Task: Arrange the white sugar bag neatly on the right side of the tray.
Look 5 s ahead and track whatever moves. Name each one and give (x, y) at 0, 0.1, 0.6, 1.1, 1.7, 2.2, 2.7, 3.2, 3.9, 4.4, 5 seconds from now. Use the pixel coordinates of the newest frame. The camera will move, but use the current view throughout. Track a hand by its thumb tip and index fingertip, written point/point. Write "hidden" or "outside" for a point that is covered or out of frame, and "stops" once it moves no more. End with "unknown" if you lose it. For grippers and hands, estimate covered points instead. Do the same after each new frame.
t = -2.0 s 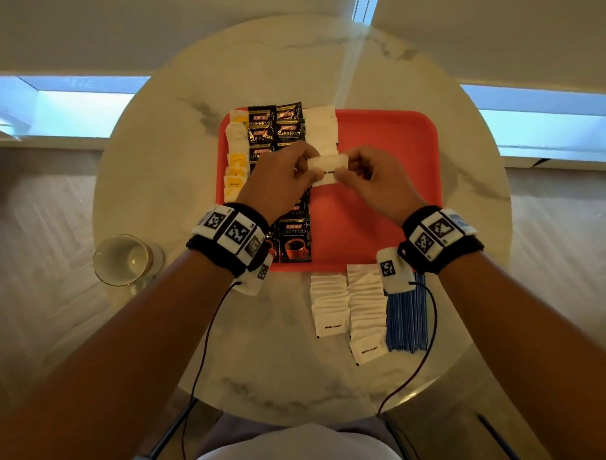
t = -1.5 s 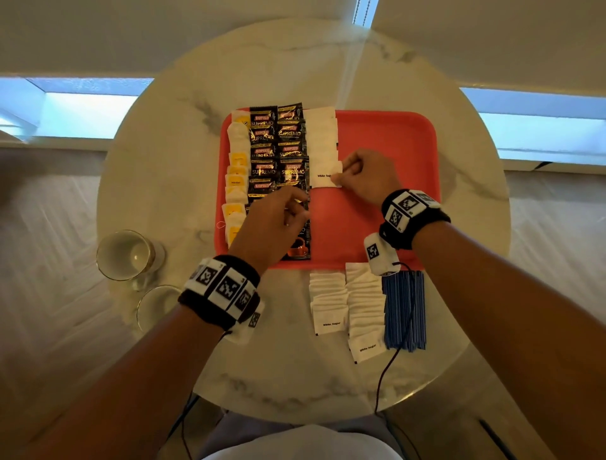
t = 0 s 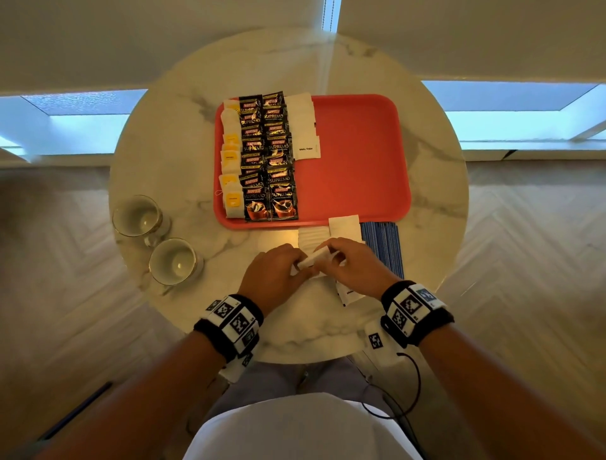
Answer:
white sugar packet: (313, 258) (316, 252) (324, 241) (323, 199) (305, 152) hidden hidden hidden hidden hidden hidden
white sugar packet: hidden hidden (320, 268) (316, 244) (302, 169) (307, 147) (307, 160) stops
white sugar packet: hidden hidden hidden (320, 266) (320, 266) (320, 266) (320, 266) (320, 266) (320, 266) (325, 243) (328, 233)
left hand: (315, 268)/(302, 266) (316, 266)/(305, 259) (314, 271)/(307, 262) (307, 251)/(303, 247) (289, 173)/(290, 160) (295, 150)/(295, 139) (292, 179)/(291, 168) (305, 231)/(307, 226) (307, 266)/(305, 259) (316, 260)/(308, 246) (312, 265)/(309, 257)
right hand: (318, 263)/(319, 258) (319, 256)/(326, 260) (327, 242)/(334, 246) (332, 199)/(332, 189) (314, 152)/(317, 143) (313, 146)/(312, 142) (310, 160)/(318, 151) (329, 159)/(332, 161) (336, 250)/(335, 249) (335, 240)/(334, 242) (336, 230)/(335, 229)

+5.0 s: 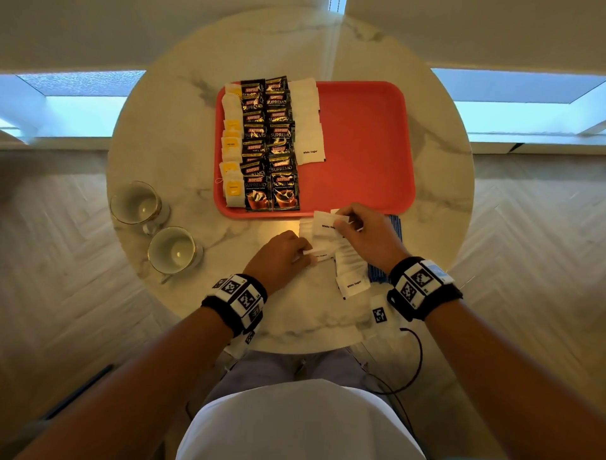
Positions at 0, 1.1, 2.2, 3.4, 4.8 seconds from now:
white sugar packet: (329, 225) (309, 155) hidden hidden hidden
white sugar packet: (320, 253) (309, 174) (314, 167) (314, 167) hidden
white sugar packet: hidden (319, 246) (319, 246) (332, 215) hidden
white sugar packet: hidden hidden hidden (316, 244) (318, 173)
left hand: (312, 256)/(309, 249) (302, 175)/(298, 164) (315, 244)/(314, 231) (316, 257)/(306, 237) (303, 170)/(303, 160)
right hand: (337, 222)/(336, 221) (329, 139)/(325, 142) (338, 166)/(344, 163) (339, 213)/(341, 213) (320, 175)/(320, 167)

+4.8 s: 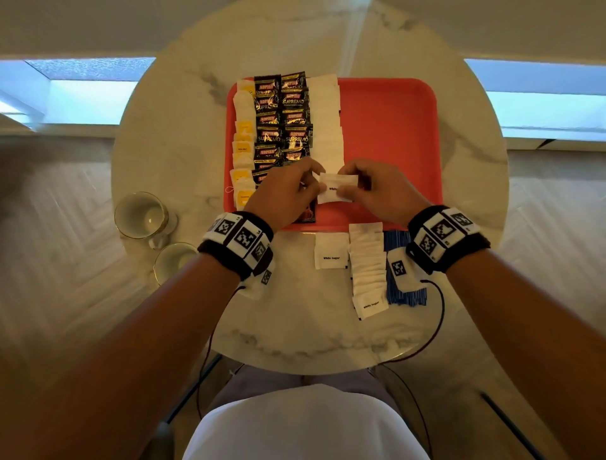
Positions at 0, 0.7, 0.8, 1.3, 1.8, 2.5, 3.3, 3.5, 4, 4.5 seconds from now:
white sugar packet: (337, 187) (332, 199) (332, 200) (332, 200) (332, 200) hidden hidden hidden hidden hidden
white sugar packet: (331, 256) (331, 256) (331, 256) (335, 250) (340, 242) (332, 205) hidden hidden hidden hidden
white sugar packet: hidden hidden hidden (330, 265) (335, 260) (326, 257) (333, 207) stops
left hand: (321, 184)/(321, 173) (330, 267)/(323, 245) (329, 267)/(322, 246) (317, 258)/(319, 258) (328, 258)/(321, 236) (315, 255)/(313, 254) (315, 210)/(317, 204) (324, 247)/(322, 236) (332, 268)/(321, 254) (324, 255)/(320, 248)
right hand: (339, 189)/(339, 181) (336, 202)/(352, 187) (336, 211)/(351, 198) (335, 267)/(330, 240) (347, 238)/(346, 239) (341, 204)/(342, 200) (342, 205)/(344, 199) (337, 212)/(344, 202) (351, 209)/(358, 210) (340, 254)/(334, 242)

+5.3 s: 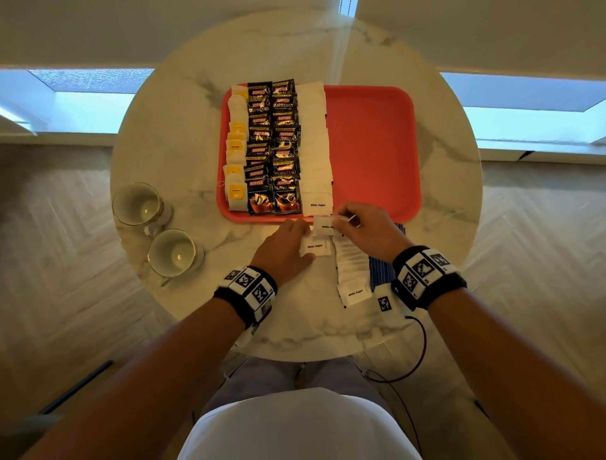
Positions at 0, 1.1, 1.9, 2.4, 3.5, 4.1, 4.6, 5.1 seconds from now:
white sugar packet: (327, 225) (314, 202) hidden hidden hidden hidden hidden hidden
white sugar packet: (315, 246) (308, 235) (318, 204) stops
white sugar packet: (355, 292) (355, 292) (355, 292) (355, 292) (360, 279) (378, 250) (367, 148) (341, 92)
white sugar packet: hidden hidden hidden hidden hidden (356, 275) (340, 168) (334, 115)
left hand: (314, 256)/(307, 236) (297, 223)/(301, 224) (308, 209)/(310, 196) (329, 239)/(332, 232) (352, 287)/(347, 266) (351, 274)/(344, 267) (329, 171)/(328, 165) (322, 121)/(322, 112)
right hand: (336, 220)/(334, 223) (319, 206)/(332, 194) (324, 213)/(338, 196) (355, 217)/(363, 219) (372, 285)/(376, 287) (389, 258)/(388, 251) (379, 146)/(378, 144) (351, 87)/(354, 83)

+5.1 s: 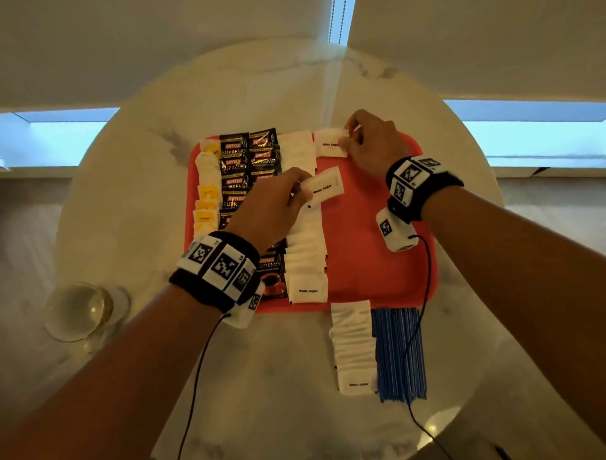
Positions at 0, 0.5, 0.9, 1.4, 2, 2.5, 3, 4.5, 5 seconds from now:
white sugar packet: (323, 185) (323, 159) (336, 151) (329, 152) (332, 159) (332, 159) (332, 159) hidden hidden
white sugar packet: (358, 381) (358, 381) (358, 381) (358, 381) (358, 381) (355, 381) (375, 360) (331, 161) hidden
white sugar packet: hidden hidden hidden hidden hidden hidden (357, 379) (327, 203) (336, 171)
left hand: (308, 190)/(309, 176) (310, 161)/(312, 147) (315, 169)/(315, 152) (303, 211)/(306, 197) (359, 401)/(353, 366) (352, 389)/(342, 370) (359, 399)/(345, 364) (312, 198)/(317, 187) (315, 160)/(318, 145)
right hand: (343, 137)/(347, 131) (335, 147)/(338, 137) (340, 157)/(350, 144) (342, 155)/(355, 138) (381, 333)/(381, 333) (383, 392)/(375, 378) (388, 368)/(385, 369) (347, 158)/(347, 147) (350, 165)/(347, 157)

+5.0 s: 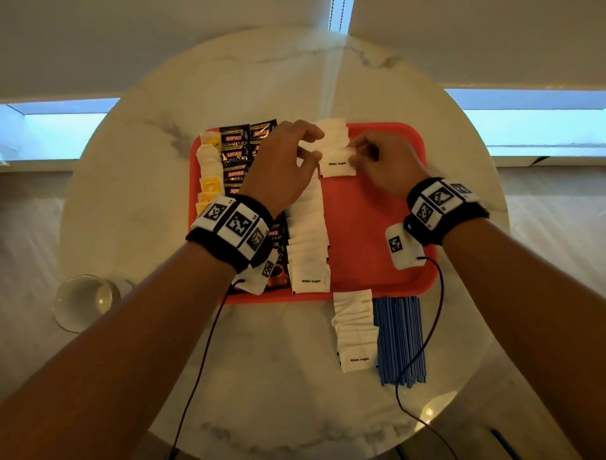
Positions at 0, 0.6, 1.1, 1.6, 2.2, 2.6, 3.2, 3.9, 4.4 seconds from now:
white sugar packet: (359, 358) (359, 358) (359, 358) (359, 348) (373, 334) (365, 242) (336, 173) hidden hidden
white sugar packet: hidden hidden hidden hidden (352, 354) (332, 282) (327, 215) (343, 182) (340, 182)
left hand: (319, 152)/(321, 136) (324, 267)/(329, 258) (363, 377)/(352, 347) (361, 368)/(349, 345) (355, 366)/(342, 346) (322, 293)/(322, 275) (319, 214)/(322, 198) (323, 177)/(325, 159) (328, 272)/(331, 263)
right hand: (353, 156)/(349, 148) (357, 163)/(358, 157) (382, 335)/(381, 335) (377, 360)/(375, 359) (385, 343)/(383, 343) (377, 251)/(378, 240) (343, 177)/(352, 162) (356, 176)/(357, 170) (357, 169)/(364, 170)

